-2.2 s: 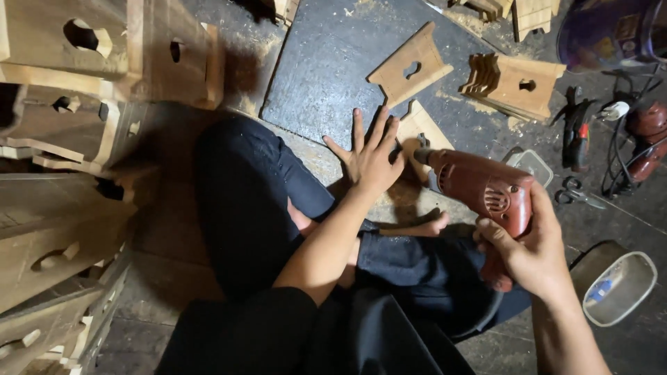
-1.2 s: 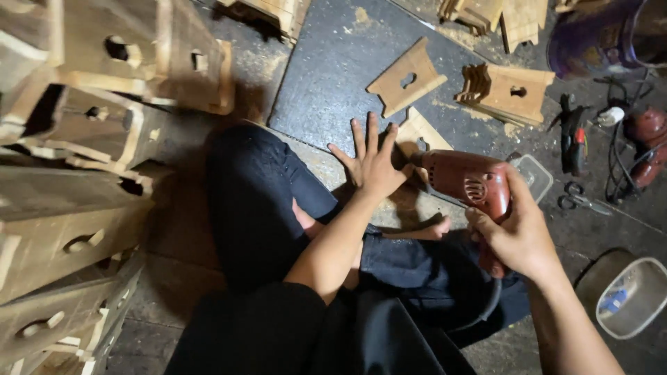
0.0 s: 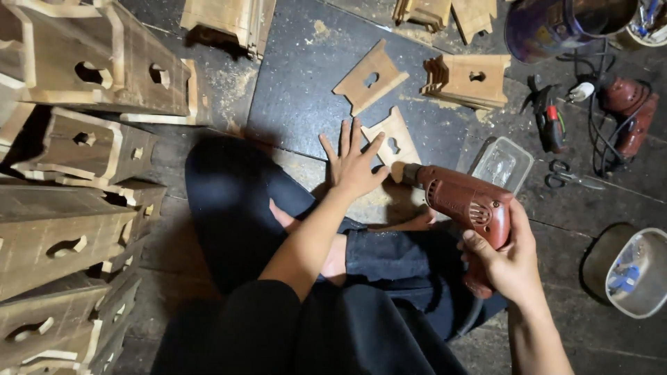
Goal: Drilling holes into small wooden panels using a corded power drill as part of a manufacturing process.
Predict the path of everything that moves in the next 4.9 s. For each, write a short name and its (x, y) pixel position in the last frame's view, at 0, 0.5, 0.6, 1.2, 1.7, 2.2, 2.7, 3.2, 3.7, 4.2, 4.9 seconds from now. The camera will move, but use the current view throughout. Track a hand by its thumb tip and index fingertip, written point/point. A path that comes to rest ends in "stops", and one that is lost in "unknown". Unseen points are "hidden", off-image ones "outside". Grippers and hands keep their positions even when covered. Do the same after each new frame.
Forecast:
red corded power drill: (466, 202) (457, 197) (455, 197) (439, 185) (453, 155) (430, 146) (411, 140) (447, 154) (433, 160) (418, 156) (524, 210)
pale wooden panel with keyhole cutout: (393, 145) (394, 142) (394, 143) (394, 140) (390, 134) (385, 132) (387, 127) stops
left hand: (390, 167)/(381, 131) (390, 167)/(382, 131) (390, 167)/(383, 132) (390, 172)/(384, 129) (369, 136)/(362, 120) (368, 136)/(362, 120) (380, 148)/(363, 114) (376, 147)/(362, 113) (378, 146)/(362, 113) (384, 153)/(362, 116) (401, 147)/(378, 110)
right hand: (473, 237)/(497, 192) (459, 225)/(484, 187) (457, 225)/(482, 186) (449, 221)/(461, 166) (460, 191)/(478, 140) (437, 179)/(447, 134) (422, 171)/(431, 113) (455, 187)/(470, 139) (439, 192)/(453, 146) (422, 189)/(435, 138) (520, 250)/(520, 216)

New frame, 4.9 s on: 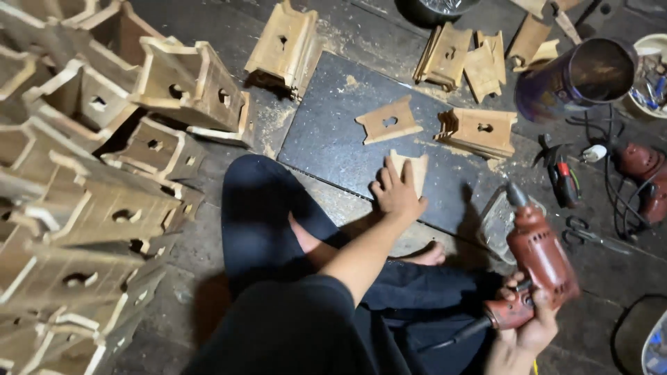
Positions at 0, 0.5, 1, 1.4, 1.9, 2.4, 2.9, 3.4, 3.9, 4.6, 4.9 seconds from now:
red corded power drill: (541, 255) (537, 282) (545, 284) (537, 282) (545, 278) (552, 276) (535, 265) (471, 238) (453, 226) (437, 204) (438, 200)
pale wooden panel with keyhole cutout: (410, 174) (412, 208) (316, 97) (288, 55) (297, 36) (281, 46) stops
tan wooden panel with keyhole cutout: (390, 122) (390, 122) (390, 122) (390, 122) (390, 122) (390, 122) (388, 172) (402, 174) (403, 173) (405, 169) (405, 168)
left hand: (424, 194)/(404, 161) (404, 222)/(405, 186) (307, 115)/(298, 110) (283, 58)/(289, 73) (310, 70)/(276, 24) (351, 75)/(333, 36) (373, 185)/(389, 167) (393, 192)/(390, 163) (397, 196)/(393, 164) (383, 197)/(395, 160) (386, 198)/(394, 160)
right hand: (539, 293)/(538, 262) (531, 318)/(552, 292) (535, 318)/(561, 296) (528, 312)/(555, 290) (568, 319)/(553, 287) (552, 306)/(564, 284) (527, 296)/(551, 280) (473, 268)/(500, 237) (459, 251)/(480, 223) (449, 236)/(453, 192) (440, 229)/(456, 190)

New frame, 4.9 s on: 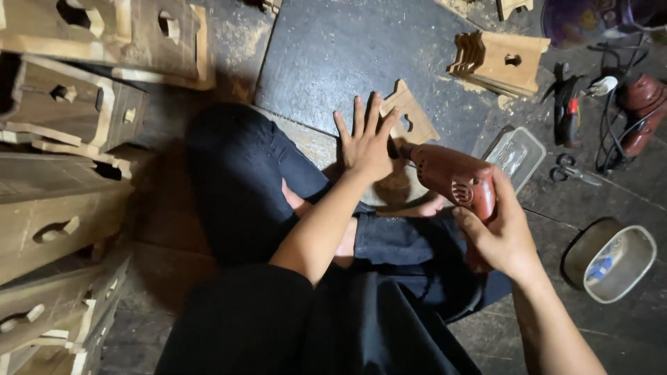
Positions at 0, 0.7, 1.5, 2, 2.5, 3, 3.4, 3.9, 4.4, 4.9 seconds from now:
red corded power drill: (454, 178) (466, 145) (441, 136) (469, 151) (463, 167) (447, 165) (454, 157) (509, 213) (478, 216) (467, 207)
tan wooden panel with keyhole cutout: (406, 121) (405, 127) (402, 120) (405, 124) (408, 124) (407, 123) (406, 117) (390, 120) (402, 138) (404, 134)
left hand: (380, 157)/(393, 110) (382, 123)/(382, 103) (395, 136)/(378, 98) (386, 143)/(386, 102) (390, 137)/(386, 103) (390, 150)/(385, 101) (382, 149)/(384, 98) (379, 154)/(373, 118) (395, 161)/(393, 119) (396, 163)/(393, 120)
right hand: (453, 215)/(477, 167) (473, 180)/(495, 129) (454, 173)/(464, 109) (479, 189)/(499, 137) (472, 203)/(493, 155) (456, 200)/(471, 147) (465, 195)/(487, 140) (509, 257)/(547, 215) (480, 250)/(512, 209) (469, 239)/(497, 200)

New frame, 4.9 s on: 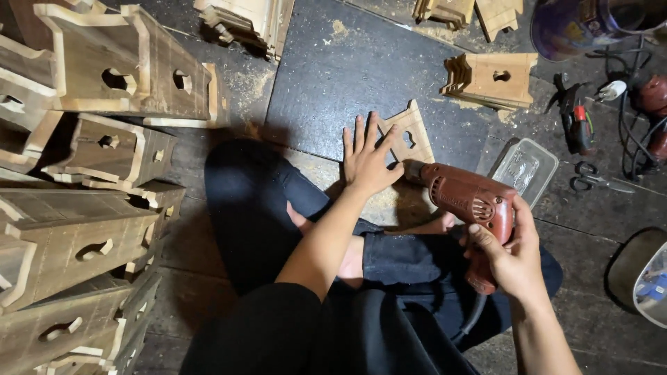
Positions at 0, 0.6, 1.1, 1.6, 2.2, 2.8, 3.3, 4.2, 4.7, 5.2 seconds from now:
red corded power drill: (470, 201) (455, 185) (470, 152) (453, 147) (436, 136) (460, 161) (452, 163) (541, 207) (529, 236) (535, 232)
tan wooden panel with keyhole cutout: (406, 139) (409, 136) (409, 135) (409, 136) (407, 130) (404, 129) (405, 130) (411, 134) (356, 30) outside
left hand: (402, 167)/(394, 127) (406, 169)/(396, 123) (387, 134)/(379, 112) (386, 136)/(380, 115) (398, 142)/(377, 113) (391, 147)/(377, 109) (389, 147)/(377, 108) (390, 156)/(421, 132) (394, 35)/(327, 4) outside
right hand: (475, 231)/(499, 191) (461, 218)/(479, 168) (475, 183)/(496, 137) (461, 177)/(475, 132) (450, 167)/(461, 113) (470, 192)/(486, 149) (462, 195)/(474, 145) (547, 250)/(554, 214) (524, 267)/(548, 244) (530, 263)/(548, 243)

